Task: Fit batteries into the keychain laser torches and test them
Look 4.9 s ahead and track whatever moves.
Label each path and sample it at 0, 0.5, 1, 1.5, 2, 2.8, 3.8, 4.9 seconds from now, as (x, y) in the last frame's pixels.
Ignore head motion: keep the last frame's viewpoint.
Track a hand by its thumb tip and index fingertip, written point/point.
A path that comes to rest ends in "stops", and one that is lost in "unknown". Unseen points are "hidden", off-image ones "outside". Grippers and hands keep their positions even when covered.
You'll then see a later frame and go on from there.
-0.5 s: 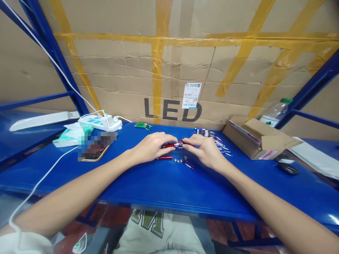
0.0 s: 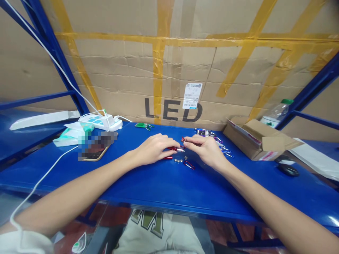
red laser torch body: (175, 149) (169, 141) (169, 147) (169, 147) (171, 146) (171, 147) (173, 149) (172, 145)
red torch end cap with keychain: (183, 140) (181, 147) (180, 148) (180, 148) (181, 147) (181, 147) (181, 148) (181, 145)
left hand: (177, 151)/(178, 148) (172, 143)/(172, 141) (171, 148)/(170, 148) (172, 148)/(171, 148) (176, 149)/(176, 147) (175, 148)/(179, 149) (179, 146)/(167, 154) (176, 145)/(178, 145)
right hand: (184, 143)/(180, 141) (186, 151)/(180, 149) (185, 150)/(181, 149) (185, 150)/(182, 149) (182, 147)/(183, 150) (183, 148)/(184, 150) (186, 150)/(180, 150) (184, 145)/(183, 149)

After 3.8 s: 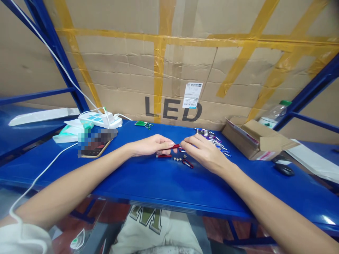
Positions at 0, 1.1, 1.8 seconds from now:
left hand: (179, 144)/(167, 152) (175, 143)/(178, 143) (173, 145)/(172, 146)

